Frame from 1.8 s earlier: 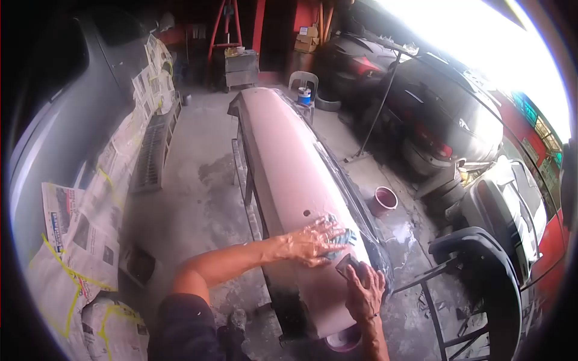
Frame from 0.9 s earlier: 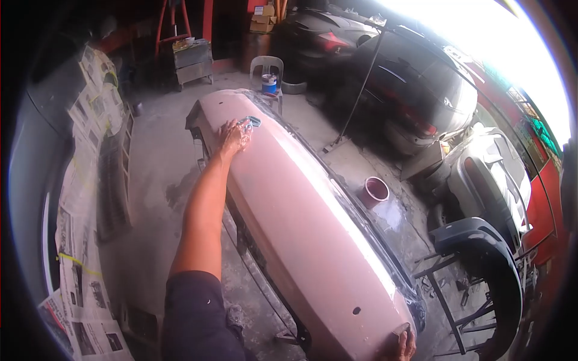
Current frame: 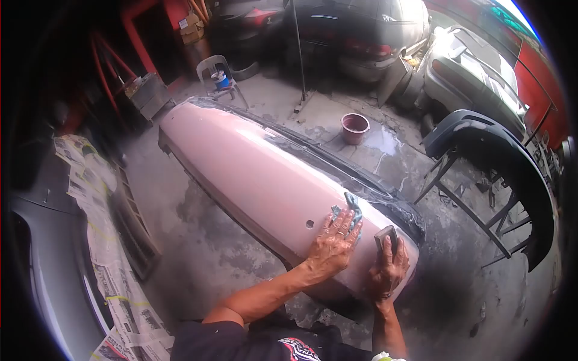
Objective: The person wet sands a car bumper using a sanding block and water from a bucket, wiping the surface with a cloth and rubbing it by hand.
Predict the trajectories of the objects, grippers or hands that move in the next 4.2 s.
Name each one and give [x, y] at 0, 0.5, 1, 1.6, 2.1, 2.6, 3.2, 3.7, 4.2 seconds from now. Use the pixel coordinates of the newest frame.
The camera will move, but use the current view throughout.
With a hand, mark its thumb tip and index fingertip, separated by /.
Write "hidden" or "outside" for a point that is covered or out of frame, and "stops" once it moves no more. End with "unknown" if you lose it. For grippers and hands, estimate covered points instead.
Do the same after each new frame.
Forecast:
dark sanding block: [387, 240] [383, 241] [385, 238] [387, 235] [388, 240] [242, 179] [166, 130] [228, 170] [204, 163]
blue wiping cloth: [349, 213] [347, 233] [347, 233] [347, 233] [347, 233] [347, 233] hidden hidden hidden
left hand: [356, 244]/[359, 221] [244, 144]/[224, 137] [188, 106]/[177, 112] [215, 123]/[195, 128] [273, 181]/[243, 172] [176, 137]/[175, 131] [184, 143]/[177, 143] [172, 145]/[172, 145] [183, 145]/[179, 145]
right hand: [384, 258]/[388, 238] [379, 253]/[383, 239] [383, 245]/[392, 235] [384, 246]/[388, 232] [388, 258]/[392, 239] [256, 193]/[236, 180] [168, 129]/[163, 128] [234, 182]/[222, 169] [210, 168]/[200, 162]

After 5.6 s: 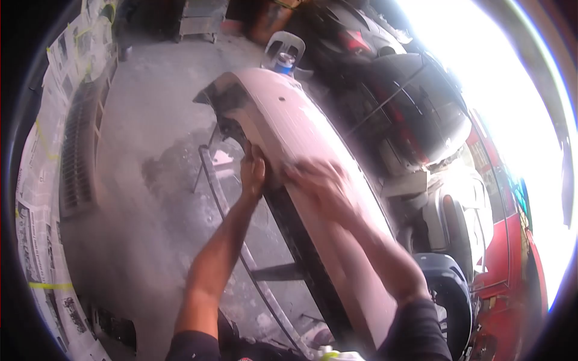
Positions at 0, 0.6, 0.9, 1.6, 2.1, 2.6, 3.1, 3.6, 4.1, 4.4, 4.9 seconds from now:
dark sanding block: [291, 172] [254, 92] [374, 306] [357, 215] [273, 95] [392, 321] [315, 132] [334, 145] [391, 320] [274, 89] [373, 287]
left hand: [256, 151]/[256, 143] [257, 148]/[243, 138] [287, 147]/[287, 134] [279, 141]/[276, 123] [270, 135]/[257, 120] [285, 136]/[267, 119] [276, 132]/[267, 116] [276, 135]/[272, 121] [273, 132]/[264, 117] [266, 133]/[251, 124] [269, 131]/[250, 124]
right hand: [304, 189]/[288, 171] [263, 100]/[254, 90] [371, 319]/[374, 304] [362, 234]/[356, 215] [278, 99]/[273, 88] [387, 329]/[392, 321] [322, 145]/[314, 130] [339, 158]/[334, 142] [388, 328]/[393, 321] [278, 94]/[272, 85] [371, 301]/[375, 287]

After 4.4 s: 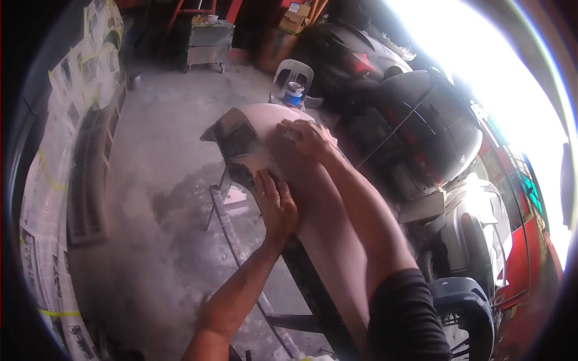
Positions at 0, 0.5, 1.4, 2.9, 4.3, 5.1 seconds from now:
dark sanding block: [286, 130] [398, 339] [282, 166] [372, 236] outside outside
left hand: [280, 183]/[263, 172] [284, 181]/[262, 171] [272, 185]/[261, 172] [301, 194]/[276, 165] [283, 186]/[281, 175] [279, 187]/[276, 176]
right hand: [291, 136]/[284, 125] [395, 351]/[400, 339] [294, 177]/[283, 162] [375, 250]/[370, 235] outside outside

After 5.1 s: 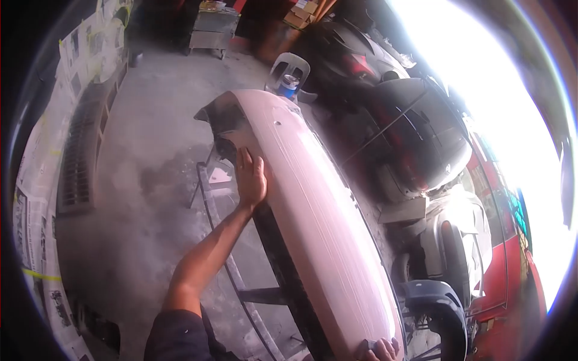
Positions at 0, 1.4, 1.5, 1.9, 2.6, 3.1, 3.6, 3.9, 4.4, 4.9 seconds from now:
dark sanding block: [368, 349] [326, 233] [357, 330] [266, 121] [330, 237] [357, 299] [269, 115] [350, 258] [273, 109] [374, 341]
left hand: [259, 163]/[257, 153] [262, 157]/[245, 143] [263, 161]/[251, 144] unknown
right hand: [363, 357]/[369, 348] [334, 257]/[323, 234] [357, 340]/[356, 329] [271, 128]/[268, 116] [335, 251]/[331, 235] [359, 314]/[356, 300] [274, 123]/[268, 108] [351, 271]/[347, 258] [277, 114]/[275, 104] [367, 353]/[373, 343]

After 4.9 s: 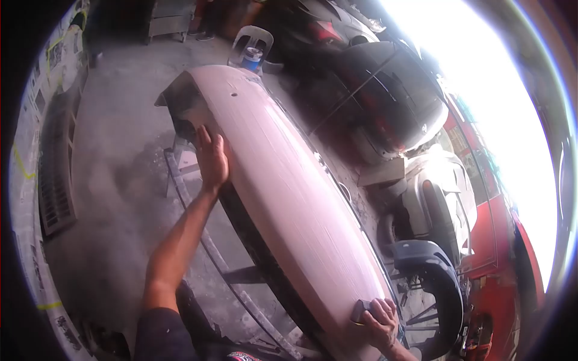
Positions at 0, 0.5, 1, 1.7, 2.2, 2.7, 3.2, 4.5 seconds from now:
dark sanding block: [363, 311] [244, 120] [218, 105] [276, 217] [323, 278] [219, 78] [348, 259] outside
blue wiping cloth: [390, 350] [390, 350] [390, 350] [390, 350] [390, 350] [390, 350] [390, 350] [389, 333]
left hand: [217, 139]/[202, 127] [221, 144]/[205, 129] [217, 144]/[205, 131] [221, 145]/[207, 130] [224, 142]/[213, 124] [216, 135]/[203, 123] [230, 140]/[210, 127] [390, 355]/[398, 339]
right hand: [358, 324]/[362, 314] [253, 137]/[242, 118] [225, 115]/[217, 102] [289, 238]/[276, 218] [319, 295]/[310, 279] [223, 80]/[218, 71] [344, 275]/[346, 260] outside

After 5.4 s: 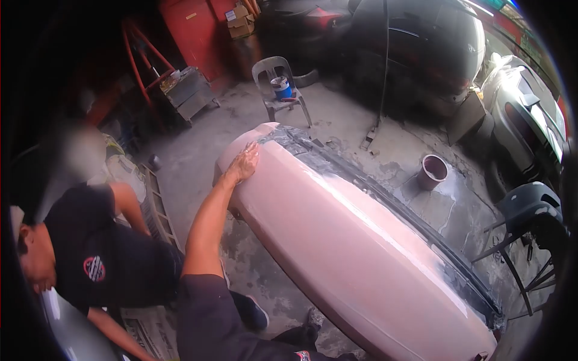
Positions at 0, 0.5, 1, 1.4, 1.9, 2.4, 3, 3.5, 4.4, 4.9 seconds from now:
dark sanding block: hidden hidden hidden outside outside outside outside outside [357, 252] [363, 258]
blue wiping cloth: [248, 150] [250, 157] [253, 164] [255, 171] [442, 357] outside outside outside [290, 253] [297, 261]

